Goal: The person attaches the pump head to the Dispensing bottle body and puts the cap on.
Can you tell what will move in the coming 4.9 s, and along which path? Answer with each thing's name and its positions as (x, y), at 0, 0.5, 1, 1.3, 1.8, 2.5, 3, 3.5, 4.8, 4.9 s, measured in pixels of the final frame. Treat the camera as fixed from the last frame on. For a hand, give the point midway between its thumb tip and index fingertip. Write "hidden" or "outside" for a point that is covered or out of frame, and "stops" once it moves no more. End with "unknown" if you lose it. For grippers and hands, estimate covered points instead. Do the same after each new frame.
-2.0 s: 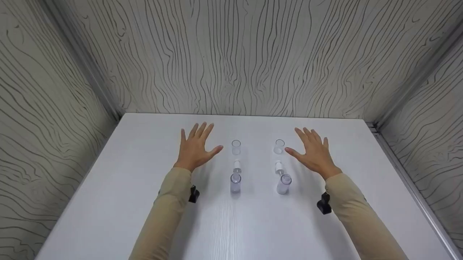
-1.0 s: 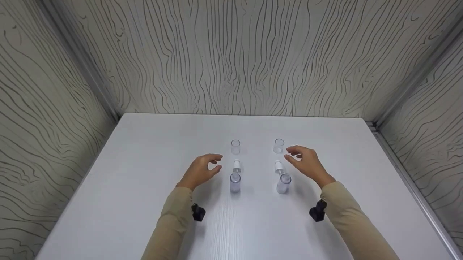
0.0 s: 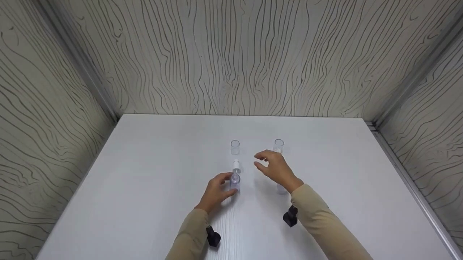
right hand: (260, 167) (250, 174) (247, 176) (246, 175) (244, 174) (243, 172) (241, 172) (241, 173) (245, 171) (246, 170)

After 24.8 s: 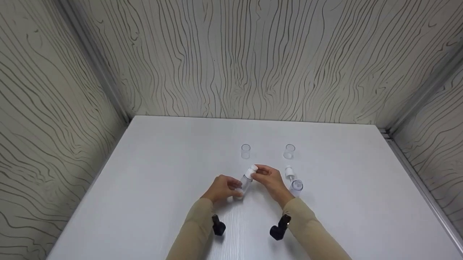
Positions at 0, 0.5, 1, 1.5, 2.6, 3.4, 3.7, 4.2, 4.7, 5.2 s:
clear dispensing bottle body: (245, 186) (244, 186) (244, 186) (244, 186) (244, 187) (238, 181) stops
white pump head: (251, 171) (253, 171) (253, 171) (252, 170) (252, 171) (241, 166) stops
right hand: (258, 177) (257, 177) (257, 179) (257, 178) (256, 179) (258, 177) (256, 176) (255, 169) (254, 163) (254, 156)

